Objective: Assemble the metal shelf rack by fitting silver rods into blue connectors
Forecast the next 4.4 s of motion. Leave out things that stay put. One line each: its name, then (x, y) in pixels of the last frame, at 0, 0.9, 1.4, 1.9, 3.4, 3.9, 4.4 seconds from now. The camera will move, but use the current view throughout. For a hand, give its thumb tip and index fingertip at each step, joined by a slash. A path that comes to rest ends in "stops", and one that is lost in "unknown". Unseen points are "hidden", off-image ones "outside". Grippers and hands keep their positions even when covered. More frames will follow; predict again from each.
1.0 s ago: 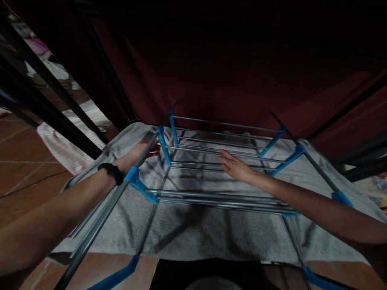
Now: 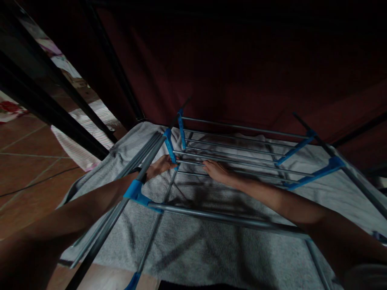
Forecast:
silver rod shelf rack with blue connectors: (233, 182) (233, 183) (234, 183) (233, 183) (226, 187) (229, 188) (231, 186)
right hand: (204, 168)/(203, 169) (203, 168)/(203, 168) (202, 168)/(203, 168) (202, 167)/(203, 168) (231, 187)/(224, 185) (238, 185)/(233, 185) (219, 178)/(219, 178)

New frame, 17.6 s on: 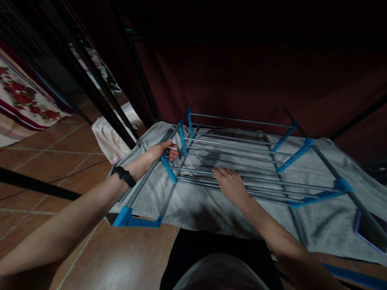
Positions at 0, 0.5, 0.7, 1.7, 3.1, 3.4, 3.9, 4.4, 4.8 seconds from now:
left hand: (173, 141)/(177, 147) (171, 142)/(178, 149) (172, 141)/(178, 149) (172, 141)/(179, 148) (179, 176)/(178, 172) (177, 175)/(177, 174) (178, 176)/(175, 174) (179, 175)/(176, 172) (179, 170)/(177, 168)
right hand: (217, 176)/(212, 175) (217, 172)/(213, 167) (217, 171)/(212, 165) (216, 171)/(211, 166) (218, 184)/(216, 184) (218, 184)/(216, 184) (208, 181)/(200, 179) (207, 179)/(199, 175) (207, 178)/(199, 175)

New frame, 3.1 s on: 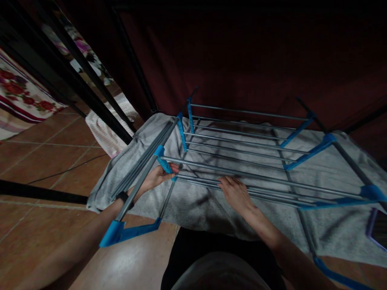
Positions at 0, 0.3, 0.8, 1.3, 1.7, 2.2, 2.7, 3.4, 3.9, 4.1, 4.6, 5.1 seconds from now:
left hand: (178, 176)/(178, 171) (176, 176)/(176, 174) (177, 176)/(175, 173) (178, 176)/(175, 172) (178, 170)/(175, 168) (178, 170)/(175, 169) (177, 168)/(177, 167) (175, 169)/(174, 157) (169, 163)/(169, 155) (169, 165)/(170, 155) (166, 163)/(170, 155) (169, 161)/(168, 157)
right hand: (221, 185)/(219, 184) (221, 185)/(219, 184) (210, 181)/(202, 178) (209, 179)/(200, 175) (209, 179)/(200, 175) (207, 179)/(205, 182) (207, 178)/(205, 180) (200, 179)/(197, 165) (203, 169)/(197, 166) (203, 168)/(199, 166) (185, 181)/(177, 185) (175, 164)/(166, 158)

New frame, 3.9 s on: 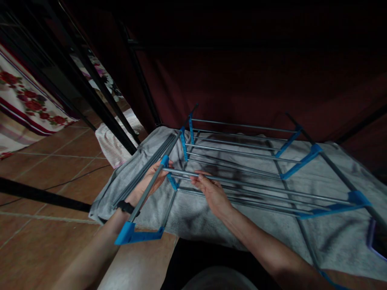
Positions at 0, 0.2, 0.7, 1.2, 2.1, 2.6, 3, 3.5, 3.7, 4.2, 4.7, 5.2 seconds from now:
left hand: (170, 170)/(171, 163) (170, 172)/(172, 164) (167, 170)/(171, 164) (170, 169)/(170, 166) (171, 169)/(175, 162) (172, 172)/(173, 166) (173, 171)/(173, 168) (177, 172)/(175, 170) unknown
right hand: (200, 175)/(195, 173) (200, 174)/(197, 173) (184, 185)/(177, 189) (176, 171)/(168, 166) (178, 172)/(170, 168) (178, 173)/(169, 168) (178, 172)/(169, 167) (178, 172)/(170, 167) (178, 172)/(171, 167) (200, 205)/(191, 201) (215, 198)/(212, 191) (214, 193)/(210, 190)

